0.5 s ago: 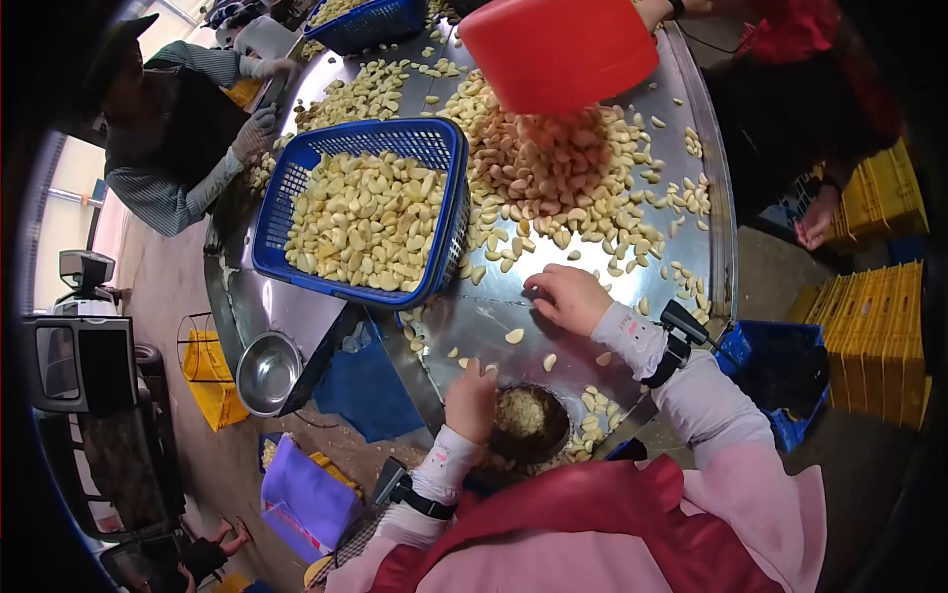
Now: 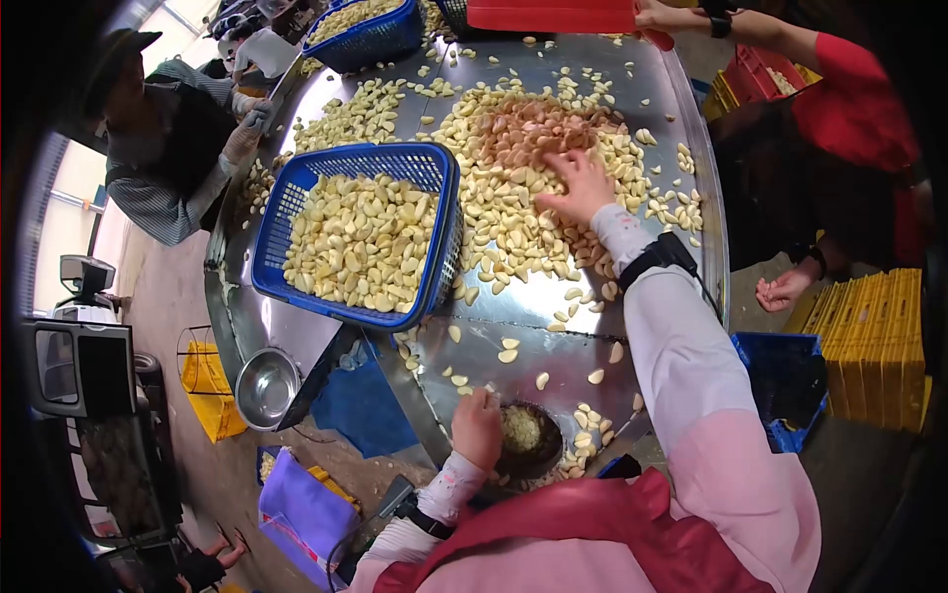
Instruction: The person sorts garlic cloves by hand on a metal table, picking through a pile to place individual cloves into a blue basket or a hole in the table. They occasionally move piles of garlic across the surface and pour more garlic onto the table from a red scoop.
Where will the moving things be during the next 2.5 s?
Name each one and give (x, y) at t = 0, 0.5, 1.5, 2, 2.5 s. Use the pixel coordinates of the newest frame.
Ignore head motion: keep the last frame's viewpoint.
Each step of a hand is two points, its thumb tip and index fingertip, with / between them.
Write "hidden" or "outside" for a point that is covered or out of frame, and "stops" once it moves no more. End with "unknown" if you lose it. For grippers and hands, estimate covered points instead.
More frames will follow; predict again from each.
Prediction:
single garlic clove: hidden hidden (549, 326) (659, 378) hidden
left hand: (494, 402)/(492, 398) (397, 309)/(385, 285) (544, 333)/(553, 312) (664, 351)/(655, 369) (604, 338)/(622, 305)
right hand: (546, 203)/(550, 171) (530, 274)/(531, 272) (561, 336)/(564, 334) (661, 386)/(655, 394) (730, 448)/(727, 444)

